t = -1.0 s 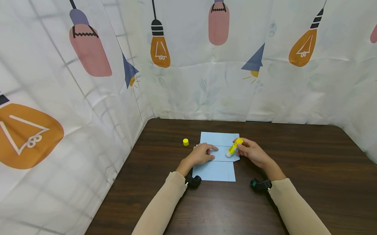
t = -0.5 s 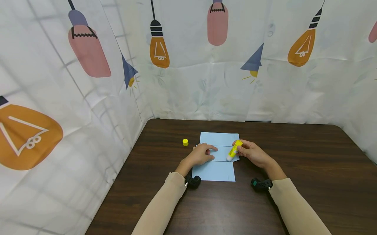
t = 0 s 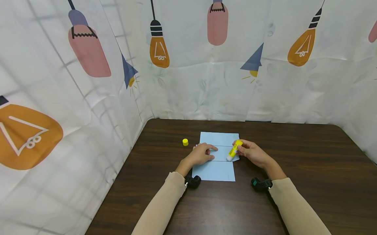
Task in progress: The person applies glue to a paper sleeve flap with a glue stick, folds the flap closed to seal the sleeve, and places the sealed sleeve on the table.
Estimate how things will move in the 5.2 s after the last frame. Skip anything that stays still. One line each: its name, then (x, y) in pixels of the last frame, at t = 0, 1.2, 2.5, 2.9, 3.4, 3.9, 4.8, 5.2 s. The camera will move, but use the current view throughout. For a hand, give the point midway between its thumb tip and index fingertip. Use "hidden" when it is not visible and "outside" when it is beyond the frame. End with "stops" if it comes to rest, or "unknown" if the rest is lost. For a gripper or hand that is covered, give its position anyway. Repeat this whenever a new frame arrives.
yellow and white glue stick: (234, 150) (236, 144) (237, 146) (237, 146) (237, 144) (237, 143) (237, 146) (235, 148)
right hand: (230, 147) (233, 141) (233, 146) (233, 146) (233, 142) (234, 140) (233, 142) (231, 145)

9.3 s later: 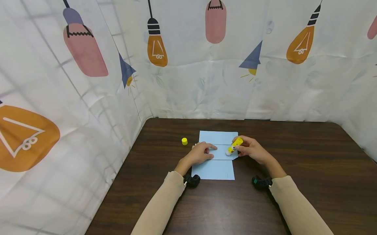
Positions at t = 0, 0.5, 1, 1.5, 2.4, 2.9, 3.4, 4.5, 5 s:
yellow and white glue stick: (234, 146) (235, 143) (235, 142) (235, 146) (241, 144) (247, 140) (250, 137) (253, 136) (254, 136)
left hand: (210, 154) (210, 154) (210, 154) (210, 154) (210, 154) (211, 154) (215, 152) (230, 150) (233, 150)
right hand: (230, 145) (229, 143) (230, 142) (230, 144) (237, 140) (245, 135) (249, 134) (252, 133) (253, 133)

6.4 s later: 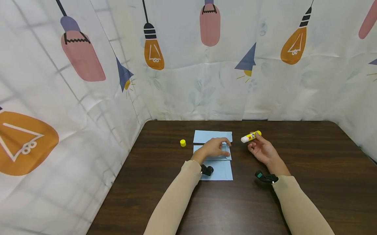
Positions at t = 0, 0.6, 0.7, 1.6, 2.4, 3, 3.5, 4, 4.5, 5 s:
left hand: (226, 152) (223, 153) (223, 153) (221, 149) (223, 154) (223, 155) (222, 153) (222, 154) (219, 144) (208, 134)

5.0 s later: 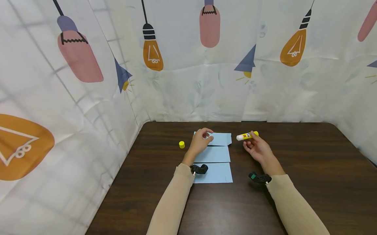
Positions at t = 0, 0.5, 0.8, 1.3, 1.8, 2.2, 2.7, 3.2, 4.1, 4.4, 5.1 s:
yellow and white glue stick: (247, 136) (240, 132) (238, 131) (234, 132) (233, 132) (232, 132) (231, 133) (229, 132) (228, 131) (227, 131) (226, 135)
right hand: (247, 133) (240, 129) (238, 128) (233, 129) (231, 129) (230, 130) (228, 130) (224, 131) (224, 129) (223, 129) (221, 130)

